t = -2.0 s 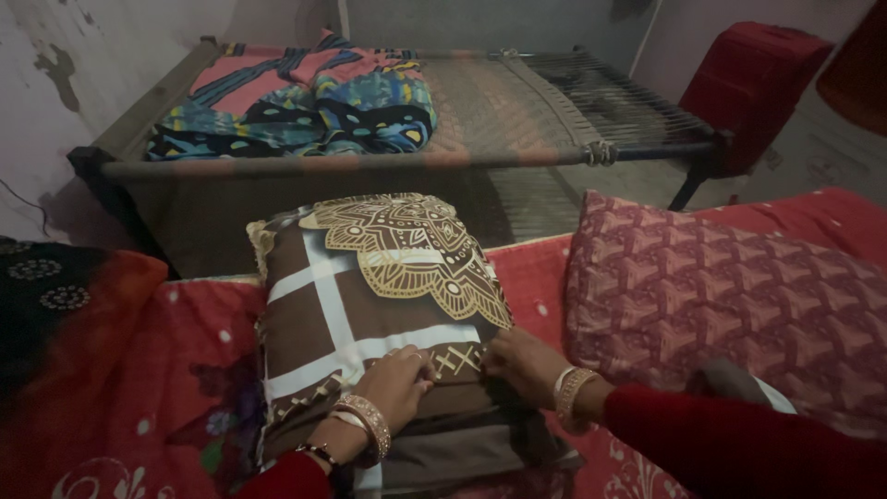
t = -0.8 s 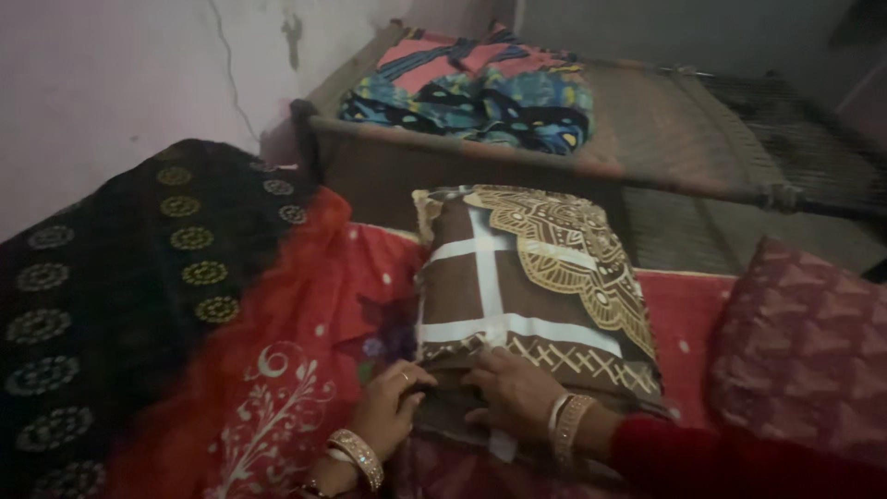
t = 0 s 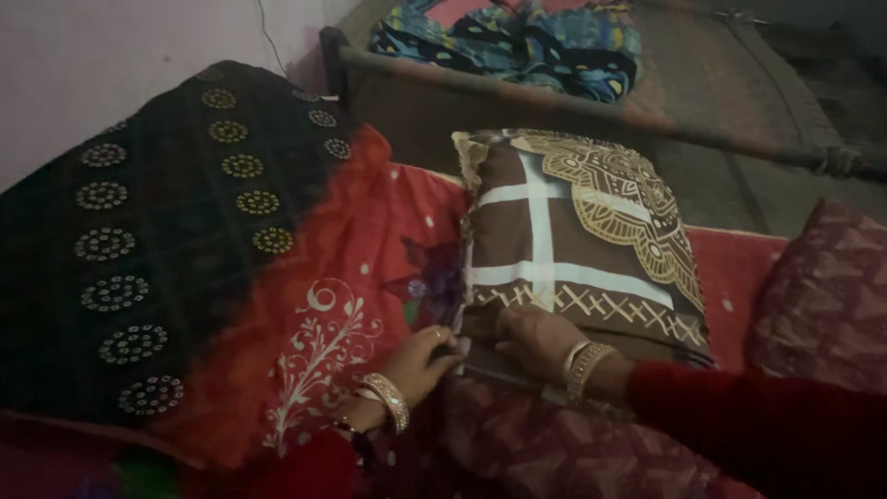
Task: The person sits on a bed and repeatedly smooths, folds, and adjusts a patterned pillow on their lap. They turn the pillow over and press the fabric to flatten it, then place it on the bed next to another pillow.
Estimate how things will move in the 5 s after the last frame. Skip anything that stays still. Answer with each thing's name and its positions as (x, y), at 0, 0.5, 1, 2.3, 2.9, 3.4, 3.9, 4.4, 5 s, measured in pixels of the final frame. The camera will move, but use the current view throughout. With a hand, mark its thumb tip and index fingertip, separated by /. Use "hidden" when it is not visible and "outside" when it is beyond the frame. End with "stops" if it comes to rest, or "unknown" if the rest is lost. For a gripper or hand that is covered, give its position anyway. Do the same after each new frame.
pillow in brown patterned cover: (579, 270) (576, 269) (573, 268) (578, 273) (571, 276) (558, 277) (572, 263) stops
left hand: (460, 357)/(454, 351) (434, 338)/(443, 328) (437, 333)/(441, 323) (463, 337)/(455, 322) (470, 267)/(445, 270) (500, 237)/(473, 243) (522, 194)/(491, 181) (502, 210)/(495, 212) (467, 280)/(464, 265)
right hand: (500, 347)/(506, 335) (475, 372)/(460, 343) (464, 353)/(456, 342) (474, 395)/(467, 385) (607, 233)/(634, 214) (643, 270)/(644, 275) (661, 227)/(661, 226) (664, 226)/(696, 212) (614, 267)/(627, 235)

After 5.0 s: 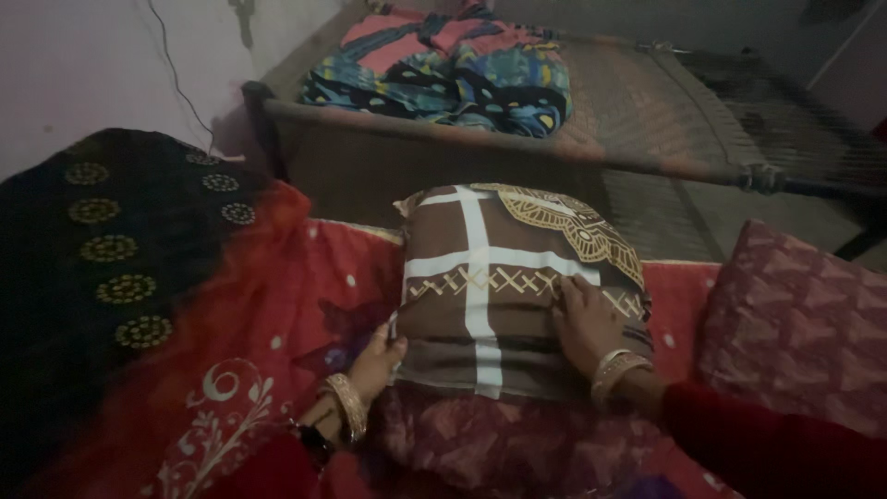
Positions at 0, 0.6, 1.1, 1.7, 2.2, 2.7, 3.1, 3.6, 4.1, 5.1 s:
pillow in brown patterned cover: (516, 305) (520, 306) (523, 296) (525, 301) (519, 304) (516, 303) (515, 306) (517, 316) (511, 321) (523, 327)
left hand: (404, 340)/(402, 322) (381, 371)/(386, 339) (381, 375)/(384, 346) (391, 364)/(408, 355) (408, 370)/(410, 346) (394, 373)/(392, 344) (394, 366)/(392, 347) (471, 398)/(465, 374) (501, 430)/(513, 389) (512, 469)/(514, 437)
right hand: (556, 311)/(565, 276) (443, 393)/(430, 331) (393, 350)/(396, 340) (395, 397)/(384, 397) (415, 407)/(392, 387) (477, 405)/(462, 384) (511, 413)/(497, 385) (579, 412)/(569, 373) (586, 411)/(583, 385) (618, 470)/(620, 445)

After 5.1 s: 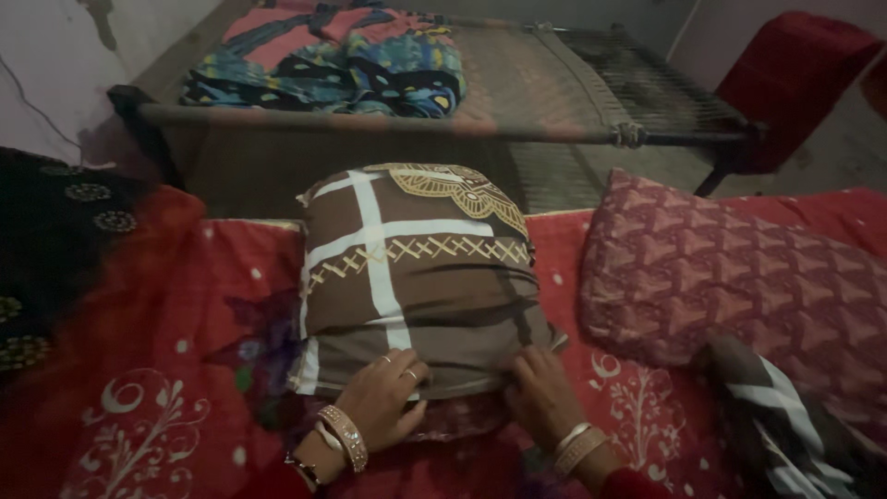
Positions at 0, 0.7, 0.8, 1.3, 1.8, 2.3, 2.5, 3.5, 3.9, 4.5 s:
pillow in brown patterned cover: (419, 284) (426, 284) (424, 288) (419, 286) (426, 289) (427, 295) (425, 296) (433, 298) (430, 301) (428, 293)
left hand: (421, 405)/(420, 378) (489, 380)/(499, 357) (488, 386)/(499, 362) (484, 394)/(495, 376) (477, 399)/(489, 382) (469, 405)/(488, 383) (467, 406)/(489, 386) (391, 394)/(404, 376) (386, 413)/(397, 400) (304, 390)/(323, 360)
right hand: (513, 388)/(511, 368) (563, 333)/(557, 318) (563, 334)/(555, 327) (567, 355)/(562, 348) (580, 381)/(574, 373) (581, 420)/(570, 405) (570, 424)/(562, 404) (480, 382)/(481, 376) (489, 415)/(480, 394) (431, 411)/(425, 381)

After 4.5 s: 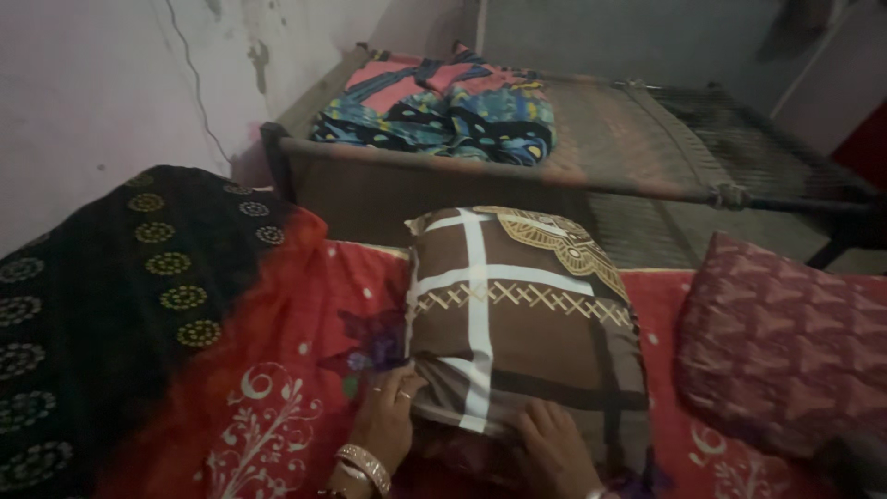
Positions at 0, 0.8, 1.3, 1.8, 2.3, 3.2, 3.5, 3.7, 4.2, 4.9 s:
pillow in brown patterned cover: (524, 330) (522, 330) (519, 339) (525, 344) (523, 339) (521, 338) (515, 344) (516, 348) stops
left hand: (403, 405)/(422, 380) (386, 432)/(400, 409) (381, 452)/(393, 431) (449, 476)/(466, 432) (453, 464)/(475, 424) (463, 472)/(464, 455) (463, 471)/(462, 455) (450, 472)/(452, 458) (416, 467)/(423, 440) (421, 485)/(421, 474)
right hand: (517, 448)/(514, 416) (478, 446)/(465, 425) (492, 472)/(494, 463) (585, 477)/(571, 445) (635, 468)/(627, 442) outside/(630, 489) outside/(616, 492) (568, 484)/(561, 463) (467, 457)/(469, 441) (454, 496)/(458, 492)

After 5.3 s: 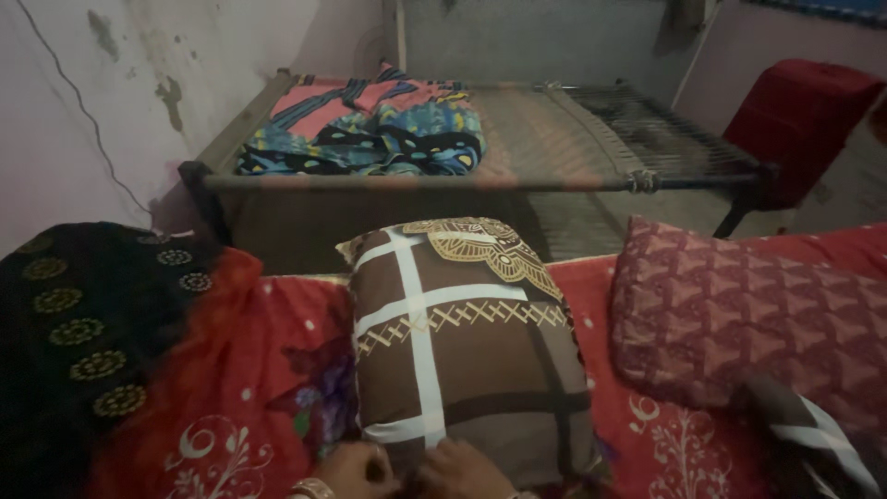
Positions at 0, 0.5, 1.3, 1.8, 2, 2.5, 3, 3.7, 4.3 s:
pillow in brown patterned cover: (468, 349) (466, 338) (469, 332) (469, 338) (468, 336) stops
left hand: (398, 477)/(387, 469) (441, 414)/(435, 401) (440, 429)/(430, 423) (448, 403)/(442, 388) (463, 393)/(458, 378) (459, 404)/(453, 403) (459, 409)/(455, 408) (371, 386)/(365, 385) (378, 396)/(355, 379)
right hand: (433, 487)/(424, 468) (487, 403)/(492, 397) (493, 428)/(497, 424) (535, 393)/(537, 367) (543, 383)/(550, 365) (543, 397)/(545, 389) (547, 413)/(550, 401) (548, 411)/(554, 396) (549, 397)/(557, 395)

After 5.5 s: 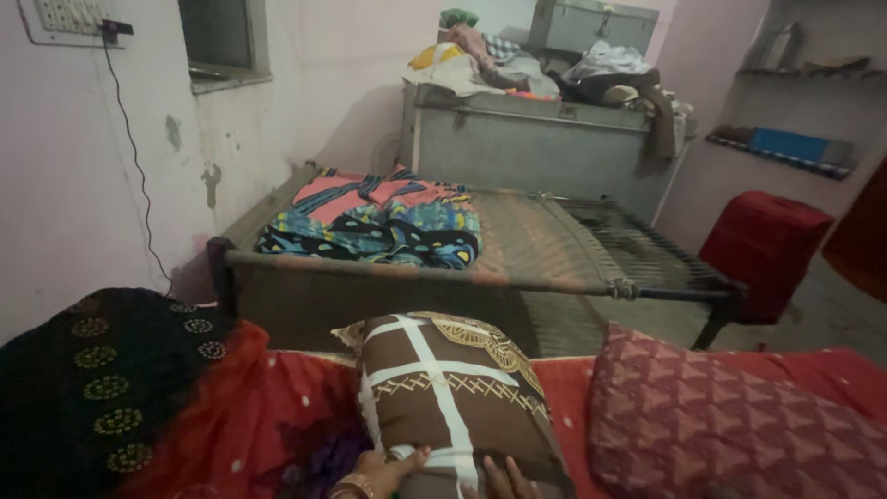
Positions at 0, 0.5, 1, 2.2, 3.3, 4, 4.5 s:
pillow in brown patterned cover: (455, 405) (444, 376) (435, 302) (461, 228) (411, 255) (380, 361) (378, 393)
left hand: (424, 454)/(382, 455) (387, 338)/(383, 348) (374, 312)/(383, 312) (434, 250)/(436, 261) (350, 149)/(347, 167) (467, 327)/(457, 337) (489, 386)/(480, 395)
right hand: (475, 470)/(458, 471) (498, 377)/(468, 349) (467, 252)/(444, 223) (507, 127)/(490, 108) (554, 133)/(554, 112) (567, 362)/(577, 354) (573, 428)/(582, 418)

